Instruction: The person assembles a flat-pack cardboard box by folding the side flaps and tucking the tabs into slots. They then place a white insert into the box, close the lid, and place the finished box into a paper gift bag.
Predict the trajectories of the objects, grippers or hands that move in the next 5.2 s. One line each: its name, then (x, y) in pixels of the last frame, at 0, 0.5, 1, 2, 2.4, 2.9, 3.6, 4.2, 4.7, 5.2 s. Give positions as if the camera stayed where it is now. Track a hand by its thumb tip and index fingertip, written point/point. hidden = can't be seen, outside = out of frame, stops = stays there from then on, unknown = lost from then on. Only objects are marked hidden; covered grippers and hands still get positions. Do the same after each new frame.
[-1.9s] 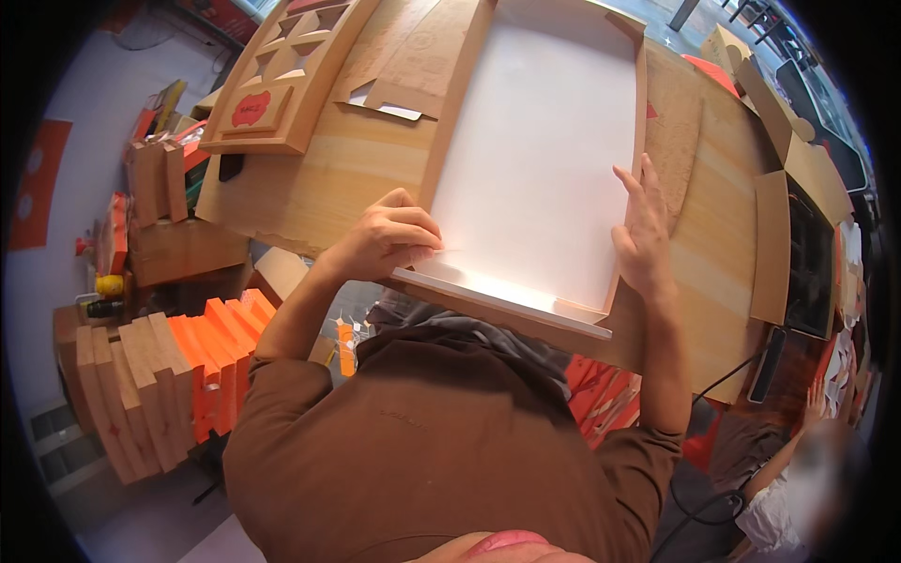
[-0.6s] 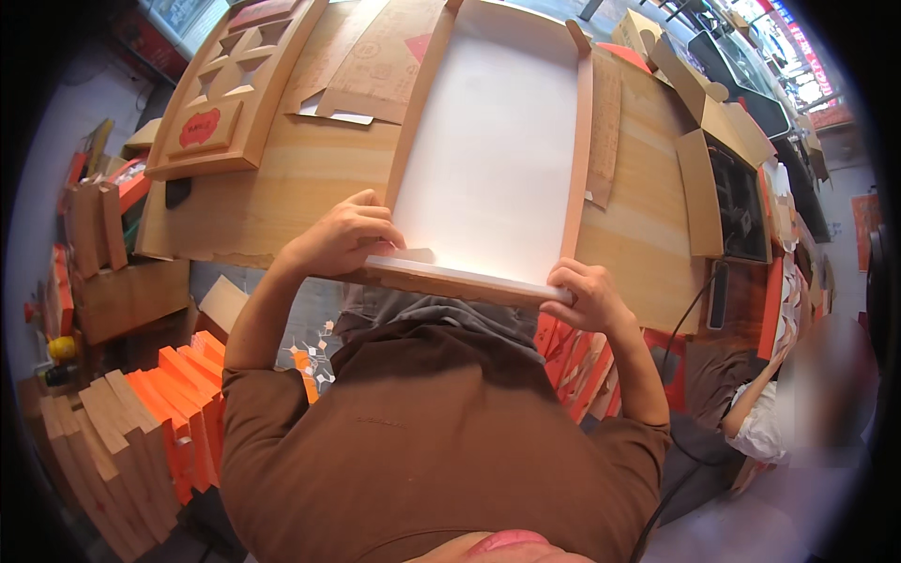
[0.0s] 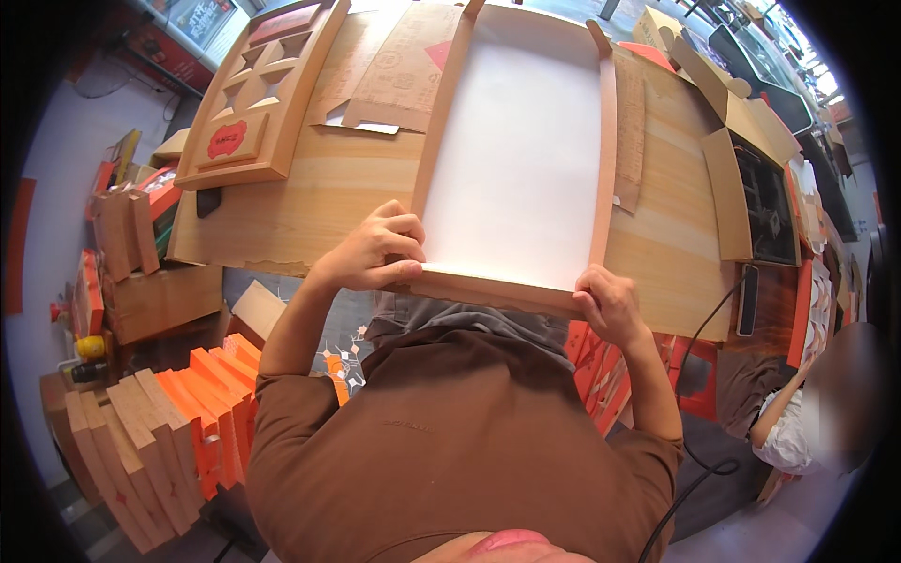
left hand: (419, 272)/(419, 263) (419, 289)/(407, 262) (428, 262)/(407, 258) (436, 238)/(421, 251) (441, 243)/(417, 257) (441, 234)/(421, 255) (440, 233)/(422, 249) (440, 227)/(420, 232) (445, 230)/(420, 233) (412, 272)/(414, 252)
right hand: (572, 291)/(581, 290) (568, 309)/(586, 300) (571, 291)/(583, 278) (572, 272)/(580, 285) (559, 277)/(572, 290) (558, 270)/(570, 285) (557, 270)/(569, 288) (557, 269)/(569, 280) (554, 271)/(567, 282) (544, 272)/(567, 280)

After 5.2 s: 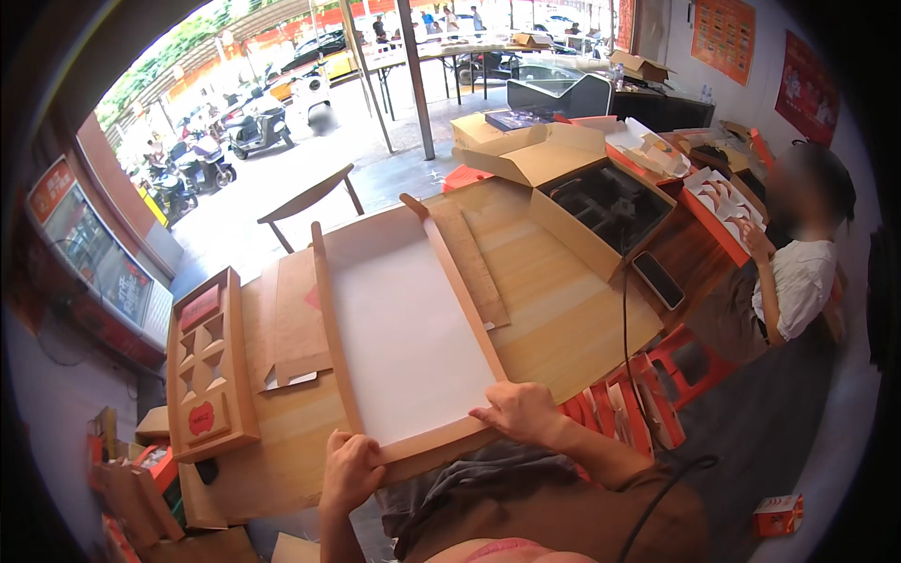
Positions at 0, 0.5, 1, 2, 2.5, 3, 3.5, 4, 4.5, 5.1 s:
left hand: (383, 468)/(375, 454) (387, 460)/(376, 451) (392, 459)/(391, 440) (388, 451)/(385, 448) (388, 459)/(394, 453) (406, 454)/(393, 451) (431, 446)/(400, 440) (439, 445)/(419, 439) (491, 416)/(484, 410) (500, 390)/(503, 386)
right hand: (472, 413)/(497, 405) (504, 419)/(499, 406) (502, 418)/(488, 410) (501, 414)/(502, 410) (511, 406)/(511, 402) (503, 412)/(505, 404) (486, 422)/(488, 407) (481, 421)/(485, 405) (476, 417)/(486, 390) (473, 423)/(481, 381)

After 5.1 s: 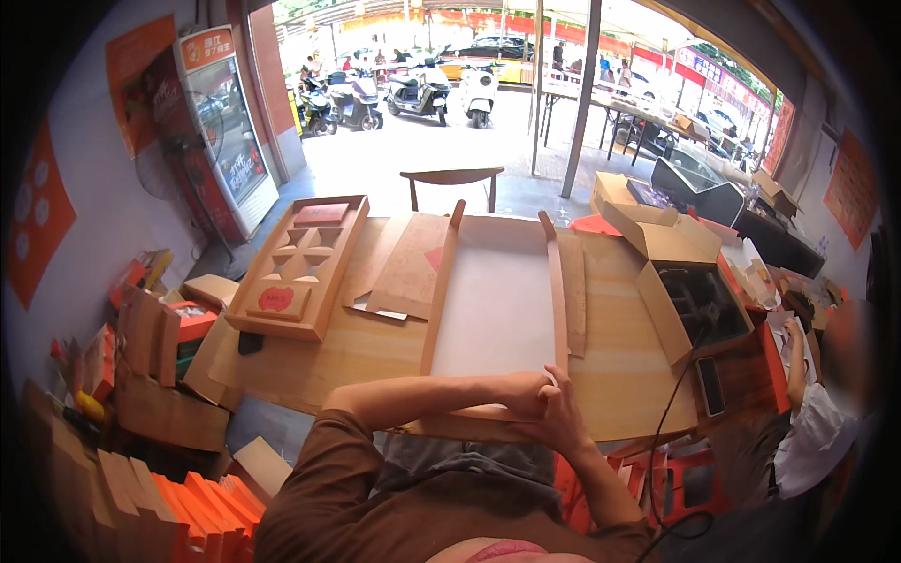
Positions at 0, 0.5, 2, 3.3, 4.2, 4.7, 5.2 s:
brown cardboard box tray with white interior: (498, 314) (503, 314) (515, 327) (514, 332) (514, 329) (509, 336) (502, 344)
left hand: (546, 409)/(549, 408) (549, 416)/(555, 414) (440, 413)/(453, 398) (449, 407)/(456, 399) (463, 424)/(457, 408) (469, 432)/(467, 427) (478, 440)/(469, 430)
right hand: (512, 423)/(542, 389) (513, 425)/(542, 374) (515, 427)/(520, 423) (463, 404)/(465, 408) (471, 432)/(472, 424) (497, 444)/(493, 439) (499, 450)/(494, 446)

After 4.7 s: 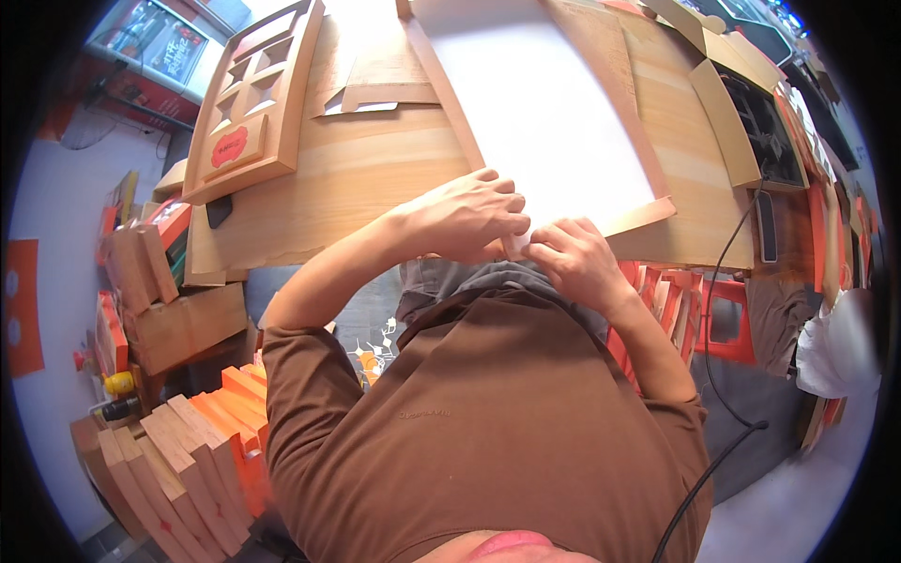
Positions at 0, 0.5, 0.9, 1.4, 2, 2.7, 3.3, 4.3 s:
brown cardboard box tray with white interior: (542, 115) (533, 125) (537, 124) (533, 127) (524, 102) (528, 101) (533, 101) (539, 106)
left hand: (503, 246)/(500, 240) (514, 255)/(501, 241) (495, 255)/(507, 245) (505, 272)/(505, 261) (476, 213)/(468, 209) (538, 240)/(532, 234) (529, 243)/(524, 236) (561, 256)/(559, 245)
right hand: (539, 259)/(534, 254) (542, 267)/(536, 263) (533, 262)/(534, 256) (525, 260)/(532, 250) (575, 221)/(582, 217) (559, 262)/(573, 231) (567, 257)/(570, 218) (568, 250)/(570, 230)

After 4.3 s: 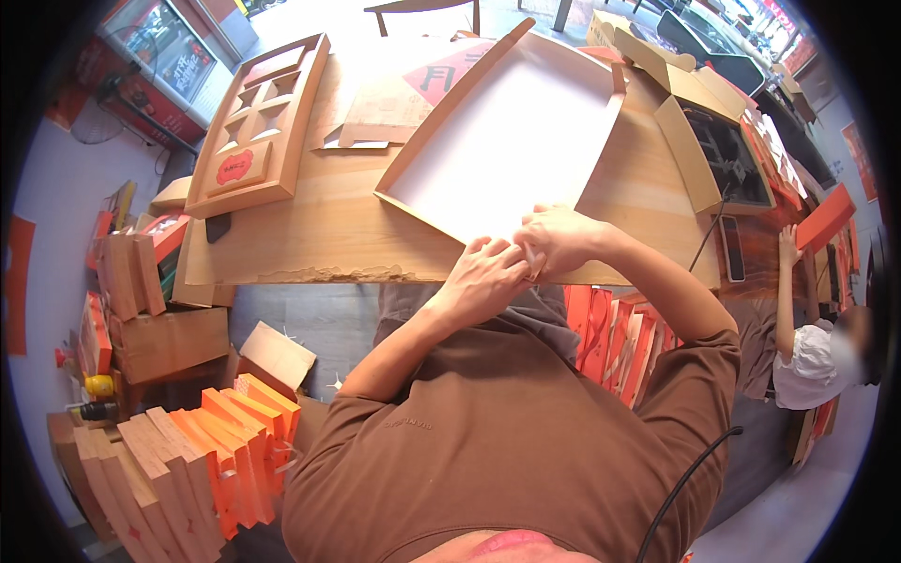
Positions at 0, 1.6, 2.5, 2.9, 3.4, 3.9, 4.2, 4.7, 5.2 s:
brown cardboard box tray with white interior: (512, 148) (501, 153) stops
left hand: (530, 282)/(528, 272) (439, 276)/(431, 272) (417, 276)/(410, 273) (422, 274)/(409, 268) (416, 276)/(408, 270) (414, 269)/(412, 263) (408, 268)/(410, 261) (414, 269)/(410, 265) (418, 268)/(408, 262)
right hand: (538, 279)/(540, 260) (561, 278)/(566, 277) (566, 277)/(574, 273) (564, 280)/(579, 280) (570, 281)/(578, 279) (574, 278)/(572, 270) (579, 277)/(571, 272) (577, 279)/(574, 274) (579, 275)/(579, 275)

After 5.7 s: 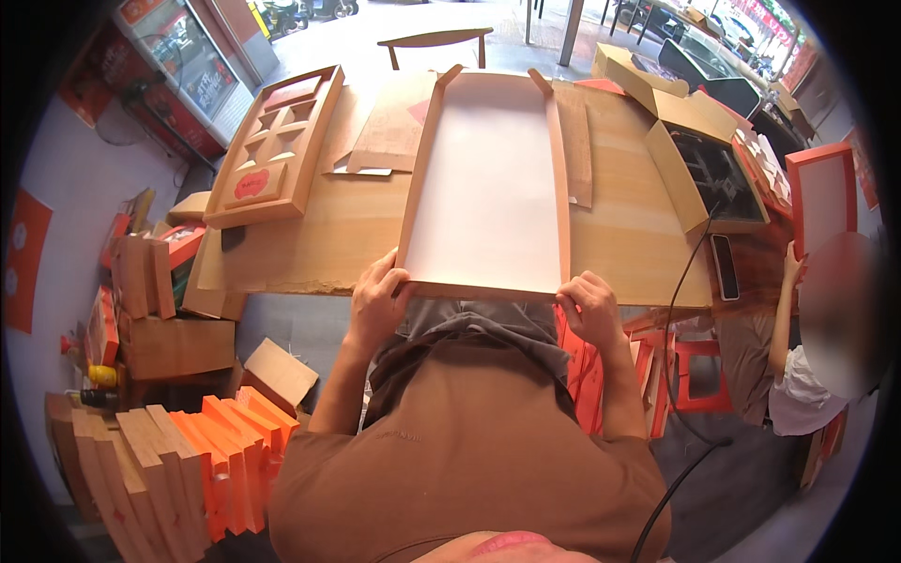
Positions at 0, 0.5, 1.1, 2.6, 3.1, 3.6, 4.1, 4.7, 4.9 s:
brown cardboard box tray with white interior: (490, 180) (489, 177) (485, 204) (490, 225) stops
left hand: (412, 283)/(405, 277) (411, 287)/(404, 277) (406, 334)/(399, 312) (439, 109)/(436, 95) (437, 113)/(444, 106) (442, 114)/(440, 110) (454, 122)/(441, 112) (453, 113)/(449, 109) (445, 111)/(443, 103)
right hand: (561, 293)/(566, 298) (563, 283)/(565, 270) (560, 132)/(580, 118) (545, 116)/(557, 105) (553, 124)/(549, 116) (552, 128)/(553, 122) (551, 129)/(553, 124) (553, 119)/(550, 114) (553, 117)/(547, 111)

